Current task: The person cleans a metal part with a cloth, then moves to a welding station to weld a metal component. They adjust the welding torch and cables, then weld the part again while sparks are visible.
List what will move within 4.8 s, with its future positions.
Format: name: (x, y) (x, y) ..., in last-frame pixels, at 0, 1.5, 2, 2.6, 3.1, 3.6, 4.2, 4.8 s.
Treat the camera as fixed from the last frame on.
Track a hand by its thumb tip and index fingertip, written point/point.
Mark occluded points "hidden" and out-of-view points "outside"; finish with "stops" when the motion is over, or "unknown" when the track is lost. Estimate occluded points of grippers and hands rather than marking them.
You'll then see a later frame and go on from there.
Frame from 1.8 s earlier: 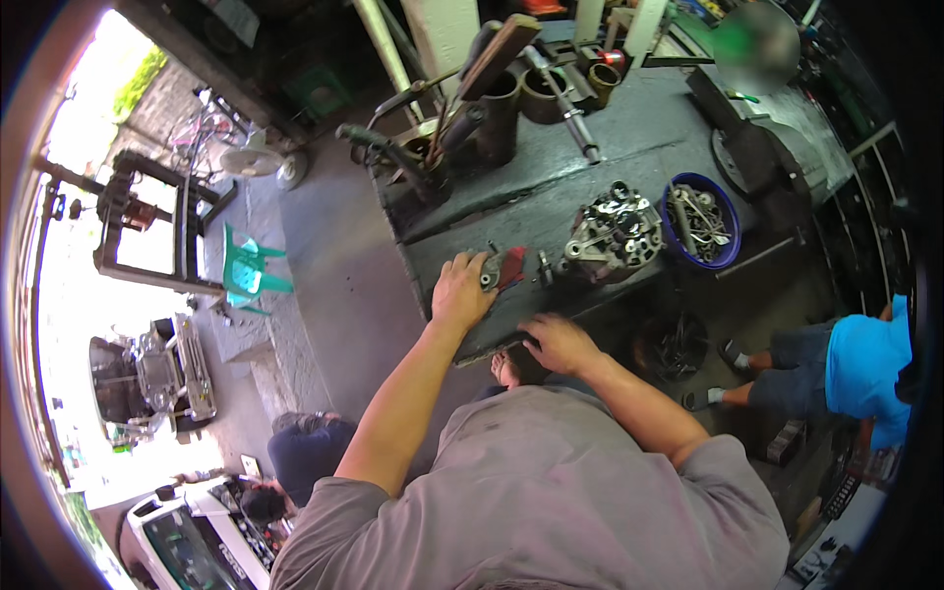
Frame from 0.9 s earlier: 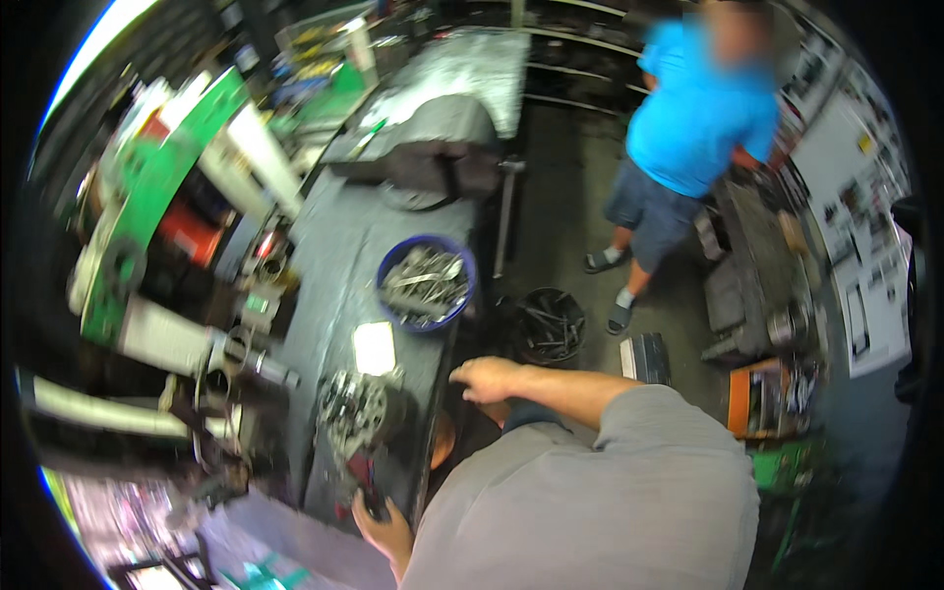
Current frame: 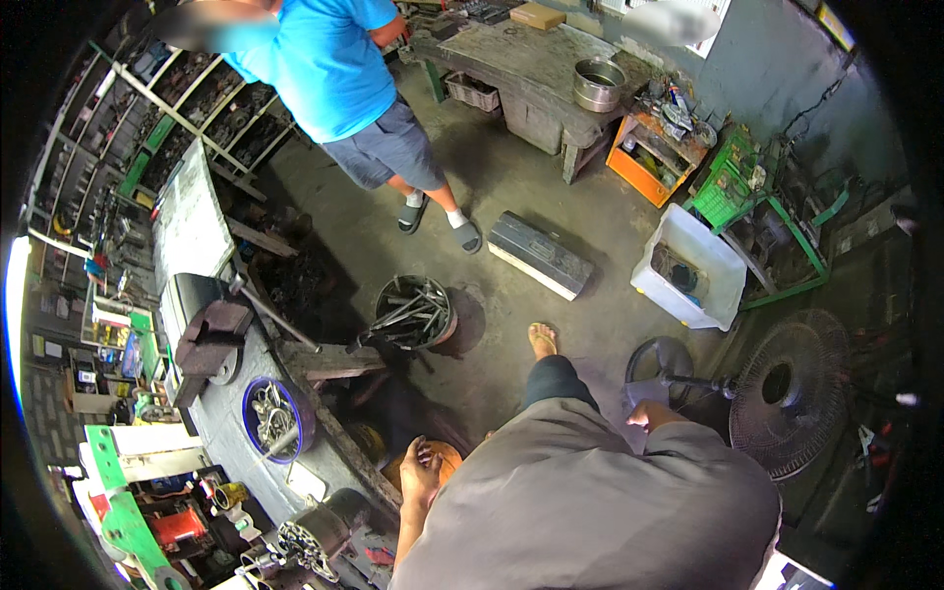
gray-brown cleaning rag: hidden hidden hidden hidden hidden hidden (266, 176) (235, 431)
left hand: (439, 457)/(423, 442) (409, 223)/(404, 231) (422, 176)/(418, 186) (427, 159)/(426, 168) (457, 125)/(459, 141) (510, 144)/(517, 164) (487, 197)/(499, 216) (545, 196)/(558, 201)
right hand: (624, 418)/(633, 422) (570, 188)/(579, 195) (503, 59)/(506, 62) (469, 44)/(474, 46) (432, 27)/(435, 25) (430, 22)/(434, 21) (260, 157)/(260, 173) (203, 446)/(223, 471)

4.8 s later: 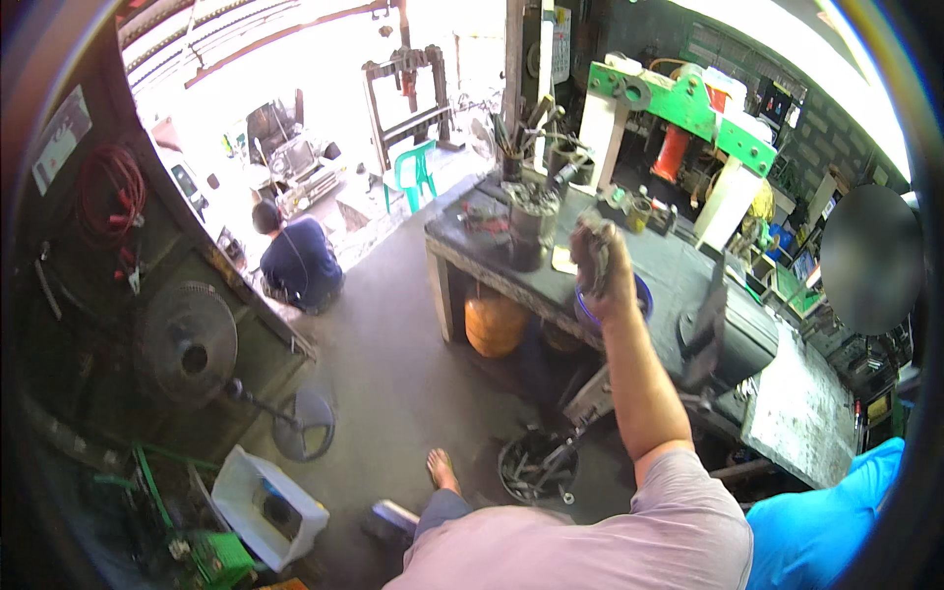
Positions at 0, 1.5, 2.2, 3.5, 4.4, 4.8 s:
gray-brown cleaning rag: (593, 257) (526, 212) (542, 217) (595, 202) (553, 240) (558, 236)
left hand: (403, 589)/(390, 586) (513, 223)/(541, 188) (516, 227)/(529, 194) (505, 221)/(525, 189) (506, 248)/(519, 218) (512, 245)/(523, 215)
right hand: (606, 222)/(587, 216) (536, 210)/(545, 205) (539, 225)/(550, 213) (598, 212)/(588, 201) (560, 249)/(569, 234) (553, 251)/(553, 229)

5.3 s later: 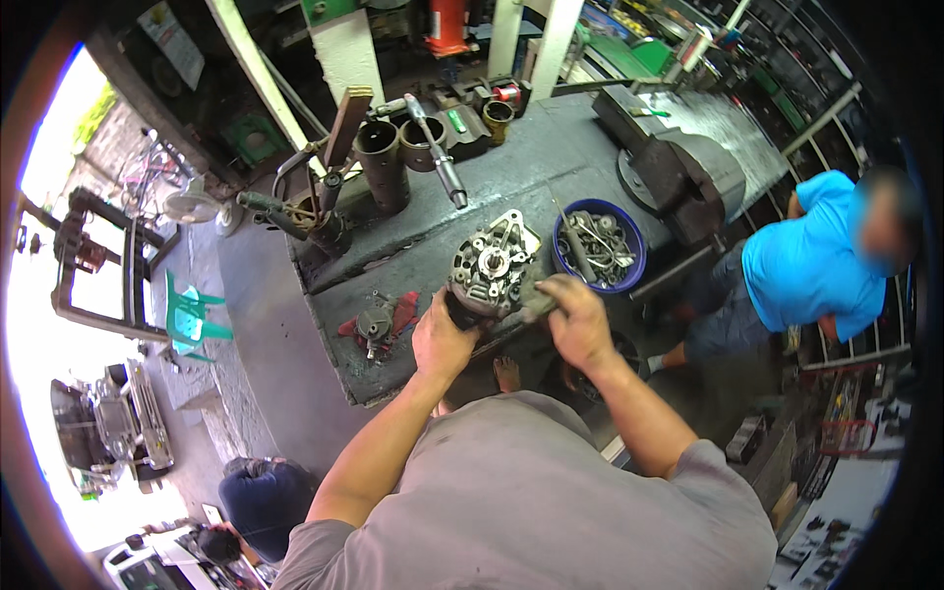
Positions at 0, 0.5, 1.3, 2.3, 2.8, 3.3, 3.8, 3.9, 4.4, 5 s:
metal alternator: (494, 267) (495, 267) (474, 278) (682, 468) outside outside outside outside outside outside
gray-brown cleaning rag: (537, 299) (554, 258) (543, 235) hidden hidden hidden hidden hidden hidden hidden
left hand: (490, 322)/(448, 287) (480, 322)/(445, 284) (487, 328)/(455, 249) (629, 461)/(645, 442) (645, 510)/(666, 510) (651, 496)/(659, 487) (652, 489)/(659, 478) (646, 481)/(651, 469) (662, 530)/(670, 524) (646, 540)/(652, 530)
right hand: (558, 302)/(545, 272) (563, 299)/(551, 277) (529, 270)/(501, 265) (690, 529)/(704, 508) outside outside outside outside outside outside

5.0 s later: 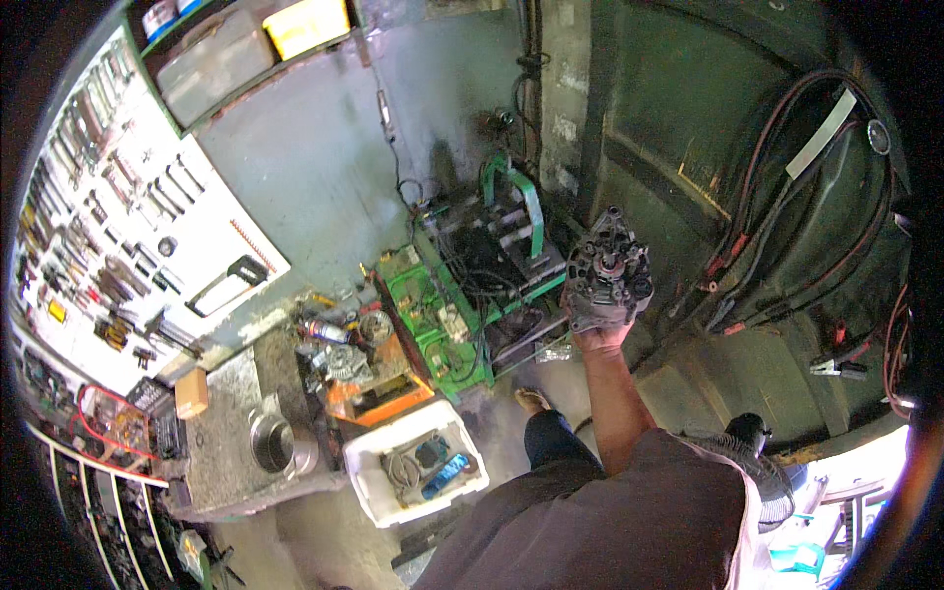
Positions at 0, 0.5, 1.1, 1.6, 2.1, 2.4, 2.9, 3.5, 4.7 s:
metal alternator: (608, 274) (581, 235) (532, 242) (528, 238) hidden hidden hidden (527, 261) (508, 261)
green clamp arm with screw handle: (524, 192) (524, 192) (524, 192) (524, 192) (499, 178) (500, 171) (502, 171) (497, 176) hidden
left hand: (418, 547)/(406, 544) (419, 455)/(404, 459) (433, 436)/(418, 443) (424, 316)/(407, 312) (532, 186)/(521, 177) (530, 165)/(517, 166) (537, 168)/(527, 169) (536, 187)/(527, 176) unknown
right hand: (637, 278)/(610, 252) (616, 225)/(594, 213) (545, 204)/(544, 214) (533, 201)/(540, 205) unknown

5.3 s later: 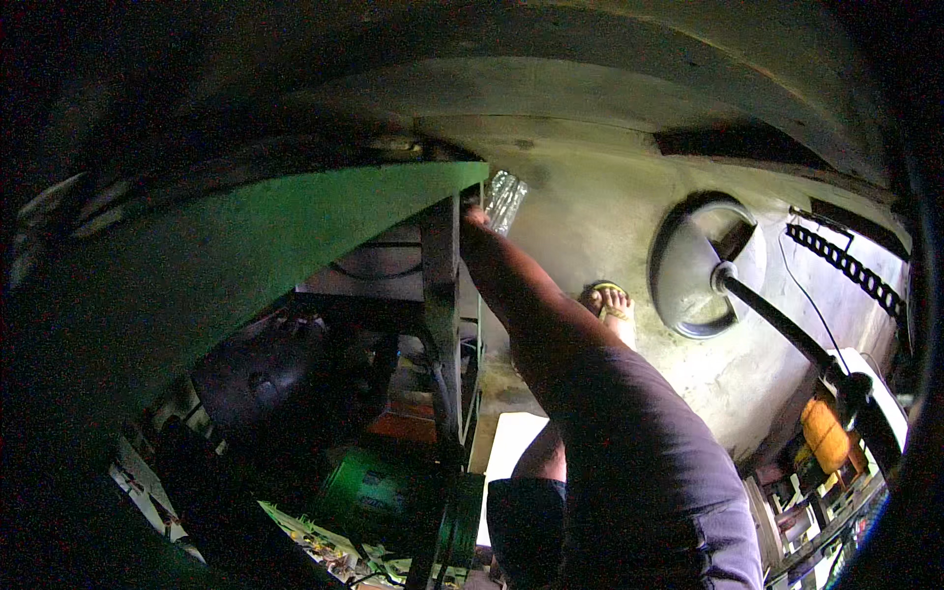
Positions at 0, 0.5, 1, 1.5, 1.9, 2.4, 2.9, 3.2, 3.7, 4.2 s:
metal alternator: (232, 352) (232, 352) (232, 352) (232, 352) (232, 352) (209, 344) (205, 343) (205, 360) (198, 383) (158, 372)
black rubber drive belt: hidden hidden outside hidden hidden (95, 387) (112, 361) hidden hidden hidden
green clamp arm with screw handle: hidden hidden (163, 520) (150, 535) (139, 545) outside outside outside outside (140, 561)
right hand: (456, 229)/(459, 215) (483, 237)/(476, 205) unknown

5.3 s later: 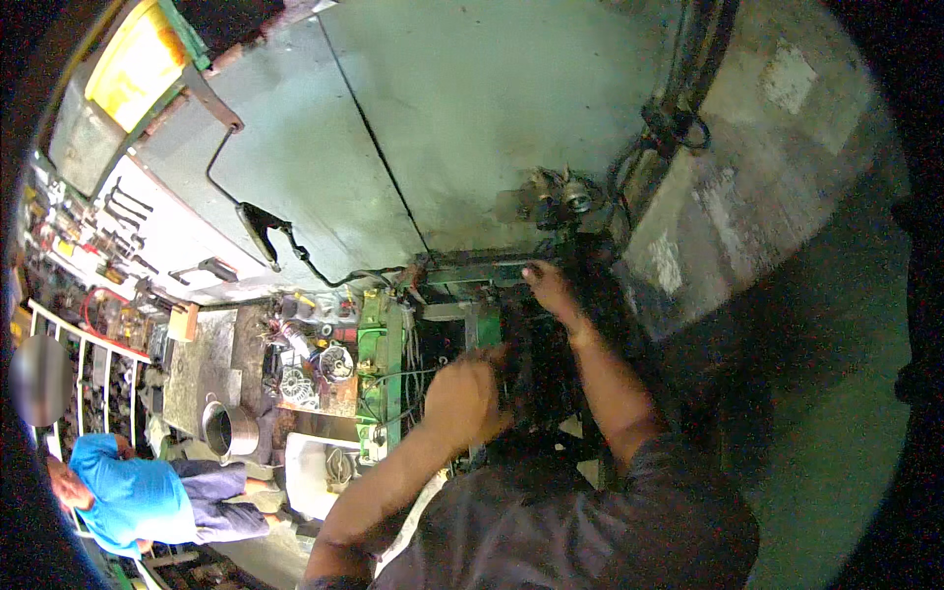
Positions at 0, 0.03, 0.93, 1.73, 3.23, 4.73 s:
black cable clamp: (260, 232) (260, 232) (260, 232) (260, 232) (436, 371) hidden
green clamp arm with screw handle: (488, 332) (489, 334) (502, 347) (517, 366) (520, 386) (512, 362)
left hand: (513, 407)/(502, 351) (515, 414)/(503, 358) (535, 434)/(517, 375) (315, 252)/(280, 223) (437, 390)/(436, 374) (436, 266)/(437, 257)
right hand: (528, 278)/(536, 271) (518, 269)/(526, 262) (492, 285)/(488, 277) (538, 283)/(541, 265) (478, 353)/(496, 327) (477, 384)/(489, 343)

